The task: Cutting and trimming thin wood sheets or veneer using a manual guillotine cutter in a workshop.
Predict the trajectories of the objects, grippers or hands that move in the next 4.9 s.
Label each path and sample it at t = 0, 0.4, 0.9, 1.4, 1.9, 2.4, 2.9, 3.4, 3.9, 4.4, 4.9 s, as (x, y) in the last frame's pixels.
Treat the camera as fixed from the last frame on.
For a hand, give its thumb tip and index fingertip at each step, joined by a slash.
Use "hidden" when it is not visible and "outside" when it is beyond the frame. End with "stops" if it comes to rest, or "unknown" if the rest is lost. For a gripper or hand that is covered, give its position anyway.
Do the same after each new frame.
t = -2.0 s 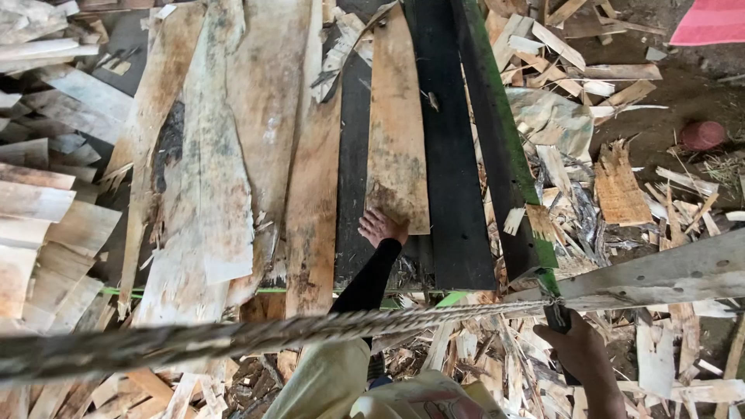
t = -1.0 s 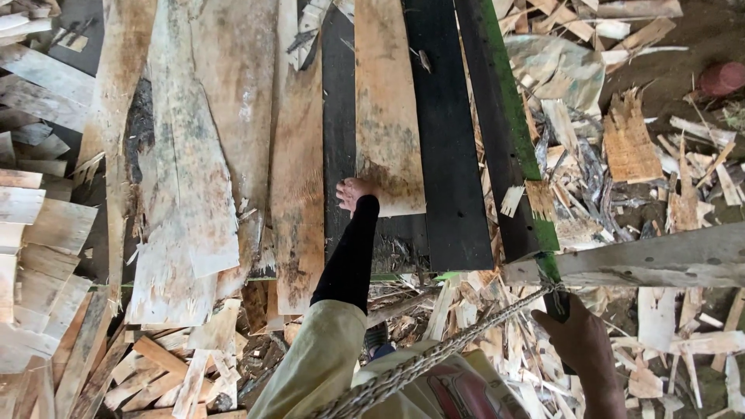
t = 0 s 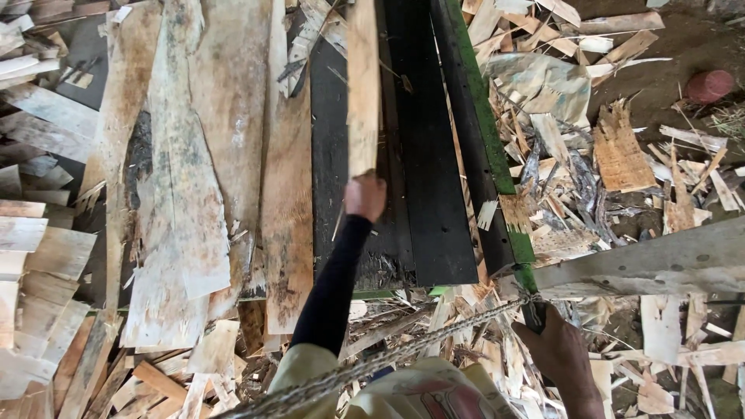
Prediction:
wide tan veneer strip with dark knot: (364, 87) (394, 158) (404, 176) (395, 196) (390, 206) (377, 192) (405, 191) (426, 188) (414, 151) (416, 138) (415, 147)
green and black guillotine blade lever: (482, 145) (488, 152) (482, 168) (482, 168) (482, 168) (482, 168) (482, 168) (482, 168) (455, 155) (452, 150) (450, 152)
left hand: (378, 180)/(376, 181) (344, 247)/(359, 245) (382, 270)/(384, 256) (364, 312)/(376, 310) (355, 312)/(360, 304) (335, 301)/(347, 288) (390, 298)/(394, 280) (404, 300)/(418, 293) (413, 239)/(387, 215) (402, 207)/(400, 193) (413, 213)/(390, 190)
right hand: (515, 325)/(539, 315) (517, 326)/(543, 314) (533, 316)/(507, 303) (429, 300)/(441, 280) (439, 279)/(441, 273) (458, 334)/(474, 310) (414, 351)/(416, 317) (475, 335)/(472, 320) (508, 335)/(525, 296) (506, 326)/(524, 292) (498, 318)/(516, 292)

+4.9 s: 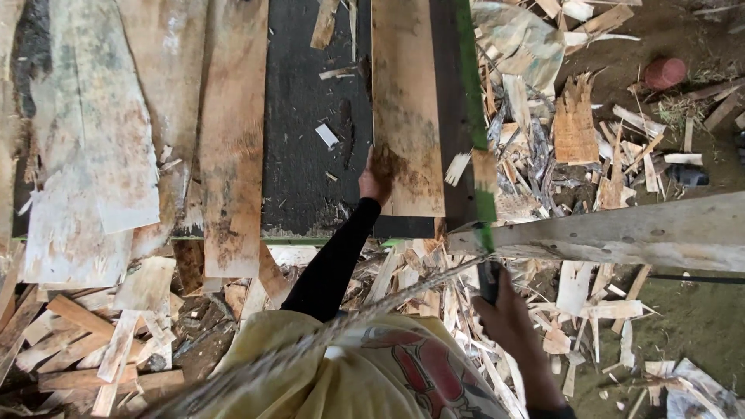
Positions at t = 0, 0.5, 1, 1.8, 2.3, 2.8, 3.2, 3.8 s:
wide tan veneer strip with dark knot: (405, 99) (402, 107) (353, 136) (263, 221) (180, 209) (225, 158) (251, 150) (204, 157)
green and black guillotine blade lever: (459, 111) (447, 124) (462, 113) (470, 123) (480, 140) (468, 131) (499, 136) (486, 138)
left hand: (393, 174)/(371, 145) (395, 177)/(371, 151) (292, 242)/(300, 219) (234, 326)/(246, 310) (142, 248)/(148, 223) (180, 169)/(181, 160) (189, 155)/(190, 152) (133, 157)/(142, 153)
right hand: (472, 295)/(492, 270) (446, 295)/(457, 278) (471, 308)/(492, 286) (493, 316)/(515, 291) (494, 311)/(503, 281) (479, 294)/(498, 278) (515, 304)/(529, 294) (495, 291)/(533, 279)

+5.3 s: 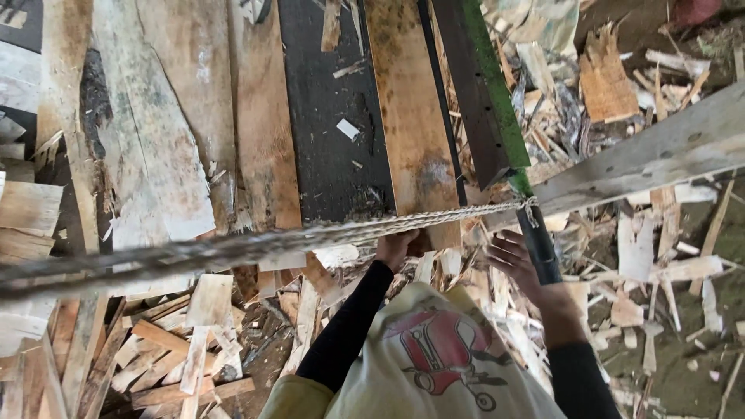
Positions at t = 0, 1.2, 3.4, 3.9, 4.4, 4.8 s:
wide tan veneer strip with dark knot: (410, 116) (410, 99) (187, 152) outside stops
narrow orange-brown veneer strip: (263, 128) (263, 128) (263, 128) (263, 128) (261, 147) (268, 145)
green and black guillotine blade lever: (480, 87) (459, 88) hidden hidden (473, 30) (473, 41)
left hand: (417, 231)/(418, 228) (408, 183)/(388, 156) (298, 264)/(306, 242) (166, 221)/(171, 219) (322, 241)/(274, 226) (290, 229)/(264, 223)
right hand: (521, 243)/(504, 231) (495, 250)/(508, 229) unknown

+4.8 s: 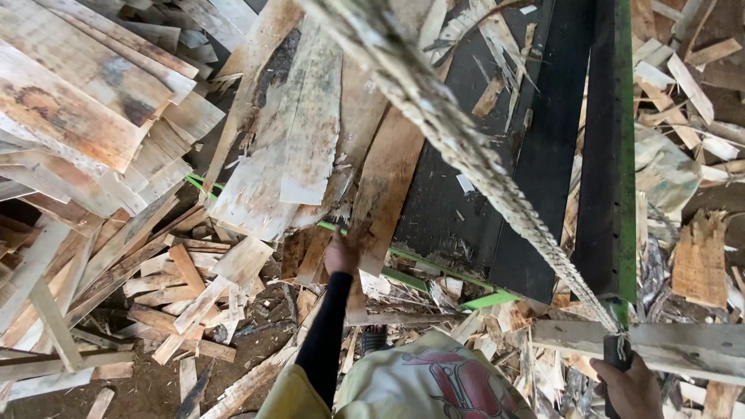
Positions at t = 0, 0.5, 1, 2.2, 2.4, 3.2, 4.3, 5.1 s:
narrow orange-brown veneer strip: (390, 163) (402, 133) (405, 153) (544, 199) (542, 209) (550, 180) (540, 176) (479, 202)
green and black guillotine blade lever: (608, 157) (613, 174) (613, 174) (613, 174) (613, 174) (602, 189) (571, 193) (601, 184)
left hand: (364, 242)/(344, 225) (383, 254)/(356, 234) (363, 257)/(395, 251) (468, 284)/(471, 276) (485, 286)/(486, 280) (511, 242)/(505, 218) (508, 233)/(497, 215) (384, 269)/(386, 269)

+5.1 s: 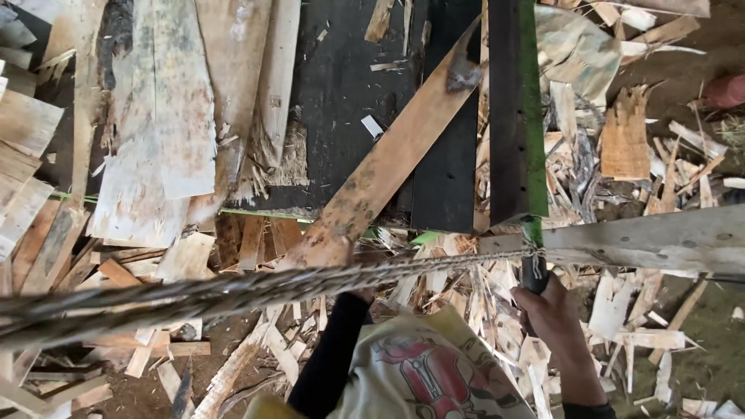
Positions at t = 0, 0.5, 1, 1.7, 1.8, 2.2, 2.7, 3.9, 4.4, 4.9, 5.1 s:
narrow orange-brown veneer strip: (390, 157) (280, 200) (345, 134) (354, 136) (353, 135) (368, 118) (370, 137) (18, 141) outside stops
green and black guillotine blade lever: (514, 111) (527, 110) (518, 117) (514, 119) (520, 110) (513, 92) (518, 112) hidden (308, 96) stops
left hand: (311, 245)/(317, 243) (249, 222)/(258, 217) (282, 138)/(281, 136) (295, 145)/(293, 145) (299, 147)/(302, 147) (362, 210)/(366, 210) (322, 215)/(292, 206) (140, 202)/(119, 189) (260, 173)/(219, 156) (262, 180)/(224, 156) (211, 170)/(173, 167)
right hand: (517, 291)/(525, 292) (524, 289)/(537, 285) (509, 285)/(524, 281) (495, 289)/(507, 285) (499, 287)/(510, 286) (523, 281)/(532, 297) (521, 276)/(528, 293) unknown

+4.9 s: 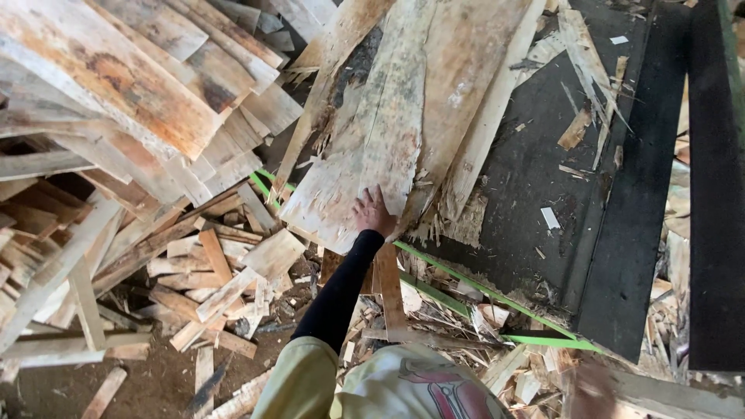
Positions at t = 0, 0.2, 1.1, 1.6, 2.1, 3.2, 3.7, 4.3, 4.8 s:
pale mottled tapered veneer strip: (396, 105) (396, 105) (396, 105) (411, 104) (445, 108) (464, 124) (478, 210) (608, 245) (626, 208)
broad pale veneer sheet with black patch: (335, 180) (335, 180) (335, 180) (335, 180) (355, 172) (368, 145) (367, 136) stops
left hand: (397, 215)/(373, 182) (357, 190)/(327, 174) (314, 186)/(295, 182) (393, 220)/(374, 204) (414, 212)/(415, 204) (386, 193)/(381, 179) (445, 218)/(439, 213) (585, 196)/(600, 188) (502, 325)/(477, 294)
right hand: (522, 387)/(527, 370) (495, 350)/(500, 334) (439, 295)/(442, 280) (406, 227)/(427, 221) (459, 225)/(461, 225) (496, 260)/(489, 253) unknown

